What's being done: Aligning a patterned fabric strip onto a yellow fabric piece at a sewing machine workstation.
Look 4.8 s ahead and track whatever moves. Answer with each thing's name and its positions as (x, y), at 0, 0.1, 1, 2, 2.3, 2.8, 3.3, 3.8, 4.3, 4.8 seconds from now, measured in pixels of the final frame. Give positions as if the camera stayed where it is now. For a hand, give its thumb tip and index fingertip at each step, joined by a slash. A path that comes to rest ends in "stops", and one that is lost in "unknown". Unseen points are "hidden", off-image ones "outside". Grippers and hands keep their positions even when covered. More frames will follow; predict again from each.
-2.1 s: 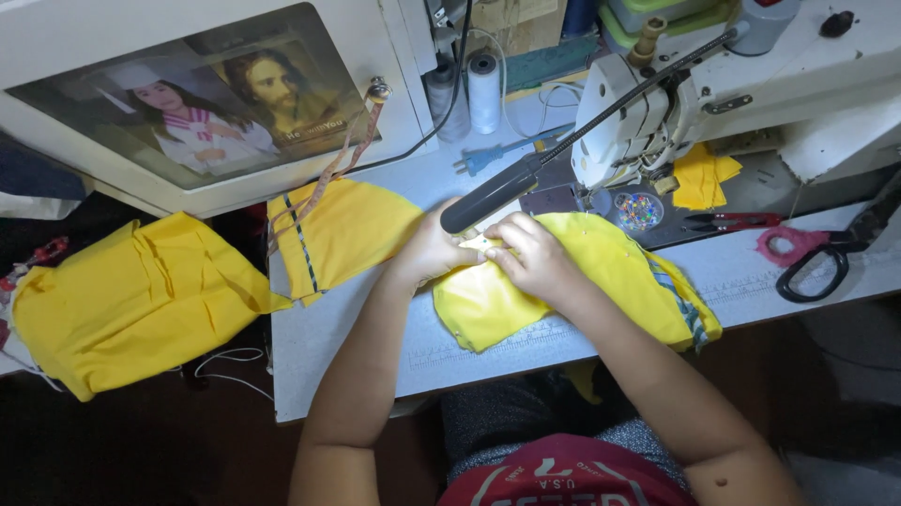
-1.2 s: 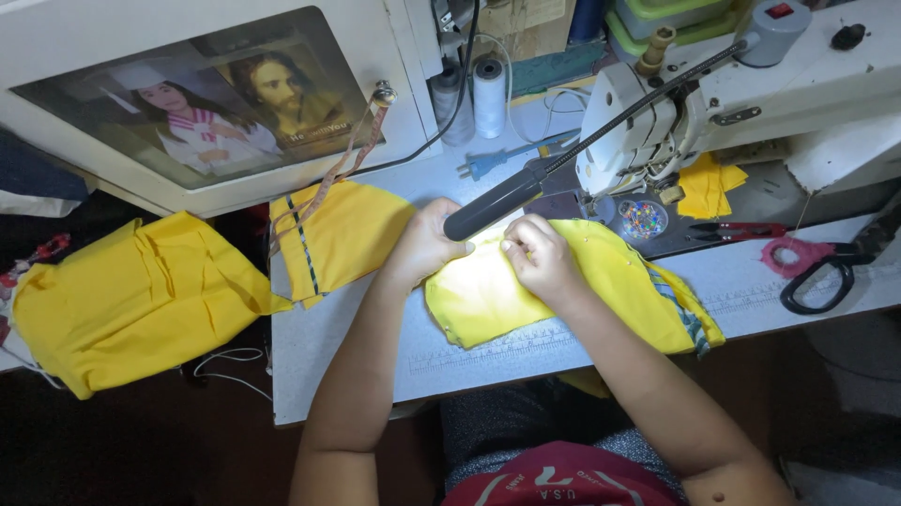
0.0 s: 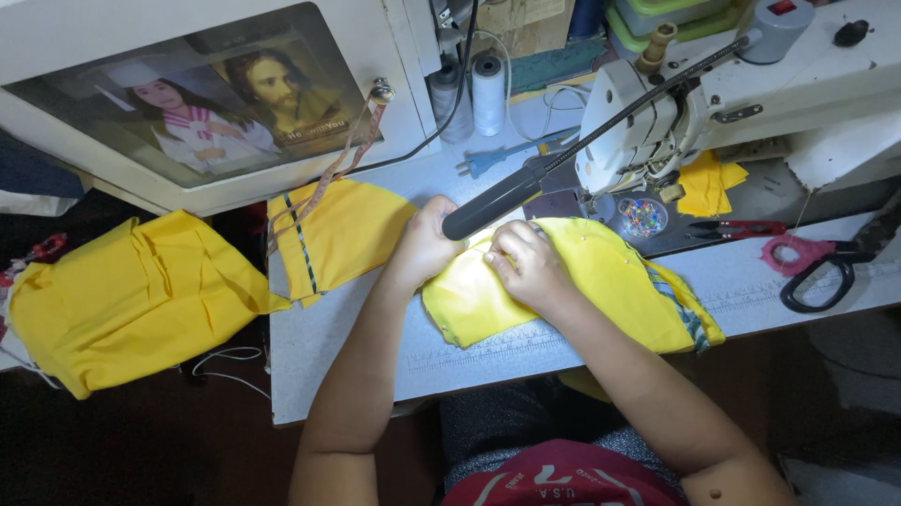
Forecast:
left hand: (457, 245)/(465, 222) (457, 244)/(465, 220) (461, 245)/(467, 220) (479, 239)/(470, 220) (482, 244)/(473, 217) (488, 242)/(481, 210) (465, 254)/(463, 221) (440, 228)/(443, 214) (438, 259)/(441, 210) (443, 253)/(441, 196)
right hand: (489, 254)/(499, 258) (488, 257)/(498, 262) (491, 261)/(501, 265) (488, 256)/(498, 260) (487, 253)/(498, 258) (505, 234)/(496, 224) (514, 240)/(502, 237) (525, 246)/(509, 230) (490, 247)/(477, 234) (461, 239)/(461, 234)

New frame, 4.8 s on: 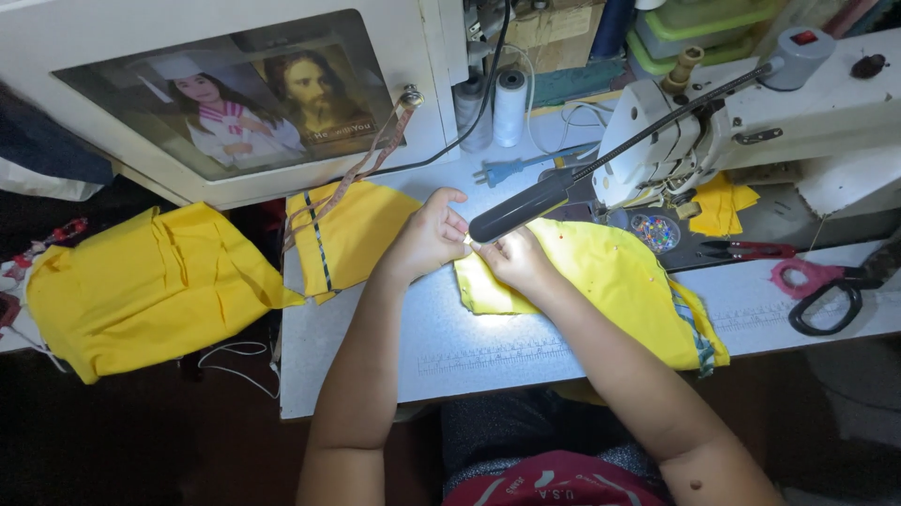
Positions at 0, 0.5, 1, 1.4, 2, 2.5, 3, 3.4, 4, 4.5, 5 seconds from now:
left hand: (462, 256)/(463, 201) (459, 258)/(466, 210) (459, 250)/(459, 227) (452, 248)/(453, 224) (455, 250)/(453, 222) (451, 256)/(452, 231) (452, 265)/(447, 237) (454, 268)/(445, 239) (454, 270)/(445, 240) (443, 264)/(442, 240) (446, 271)/(442, 240)
right hand: (478, 244)/(478, 239) (490, 237)/(478, 234) (492, 234)/(492, 234) (487, 242)/(490, 239) (482, 246)/(480, 243) (496, 229)/(501, 233) (482, 256)/(487, 261) (478, 259)/(485, 261) (479, 255)/(486, 254) (475, 260)/(481, 263) (473, 264)/(480, 265)

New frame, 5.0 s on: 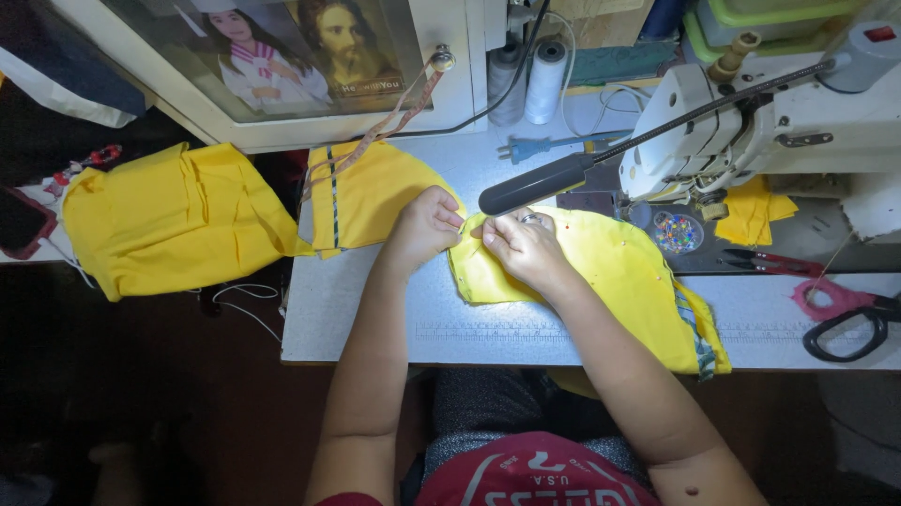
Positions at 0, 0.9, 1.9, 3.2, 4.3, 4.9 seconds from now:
left hand: (455, 240)/(455, 209) (455, 236)/(461, 226) (453, 235)/(455, 231) (455, 234)/(450, 211) (452, 237)/(464, 227) (455, 237)/(466, 224)

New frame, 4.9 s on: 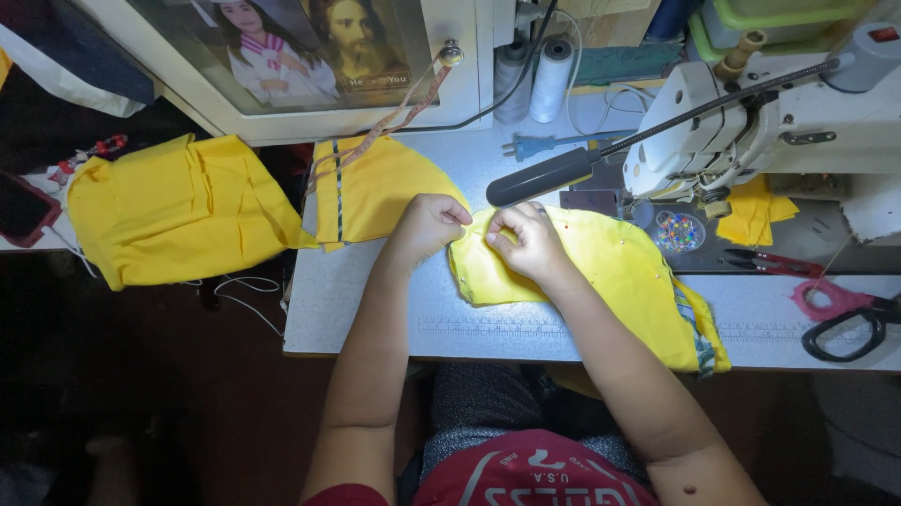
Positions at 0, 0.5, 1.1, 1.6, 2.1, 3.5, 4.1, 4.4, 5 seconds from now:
left hand: (461, 233)/(471, 220) (464, 234)/(475, 218) (479, 231)/(482, 212) (471, 217)/(473, 189) (493, 228)/(484, 181) (480, 232)/(486, 202) (487, 211)/(484, 180) (487, 211)/(486, 185) (489, 218)/(490, 188)
right hand: (487, 239)/(492, 234) (487, 244)/(490, 238) (488, 246)/(491, 239) (498, 221)/(497, 198) (524, 205)/(531, 186) (514, 193)/(522, 182) (509, 202)/(514, 187) stops

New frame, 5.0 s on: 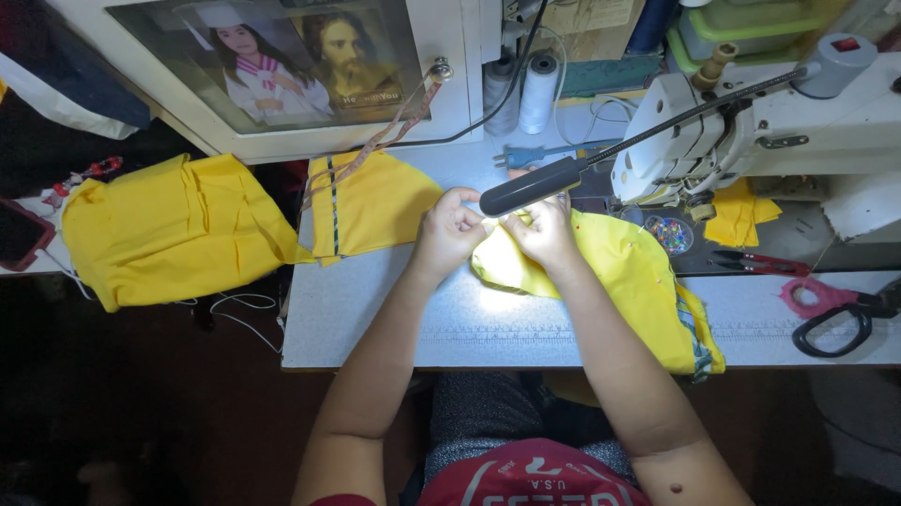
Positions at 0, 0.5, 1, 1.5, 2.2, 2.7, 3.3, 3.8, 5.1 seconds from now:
left hand: (480, 229)/(480, 200) (483, 228)/(496, 225) (469, 244)/(489, 217) (476, 259)/(488, 219) (471, 256)/(485, 220) (471, 261)/(484, 221) (467, 259)/(484, 221) (470, 256)/(489, 223) (454, 244)/(478, 227)
right hand: (499, 213)/(498, 196) (508, 212)/(507, 189) (500, 220)/(501, 196) (478, 248)/(477, 244) (500, 230)/(495, 238) (497, 245)/(496, 248) (490, 260)/(498, 260) (496, 263)/(501, 264) (489, 257)/(498, 254)

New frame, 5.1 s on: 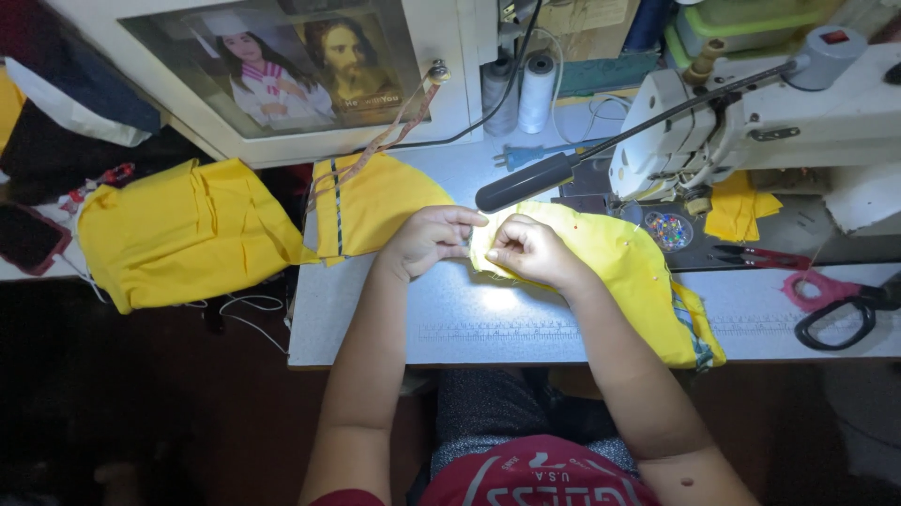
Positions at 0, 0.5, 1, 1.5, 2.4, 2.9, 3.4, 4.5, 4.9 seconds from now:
curved yellow fabric piece with pins: (604, 268) (562, 280) (582, 295) (543, 296) (522, 295) (511, 281) (526, 273) (514, 274) (514, 274)
blue plaid fabric strip: (691, 326) (651, 314) (660, 295) (569, 251) (568, 289) (542, 255) (564, 244) (527, 222) (516, 220)
left hand: (454, 245)/(478, 227) (447, 260)/(447, 259) (574, 309)/(601, 267) (537, 311)/(534, 264) (507, 294)/(503, 256) (483, 289)/(473, 258) (504, 256)/(505, 226) (494, 244)/(494, 229) (493, 246)/(492, 231)
right hand: (489, 257)/(498, 254) (629, 325)/(661, 290) (664, 303)/(665, 295) (580, 256)/(576, 250) (629, 344)/(636, 342) (614, 270)/(625, 269) (628, 259)/(626, 261) (553, 231)/(540, 212) (539, 223)/(535, 218)

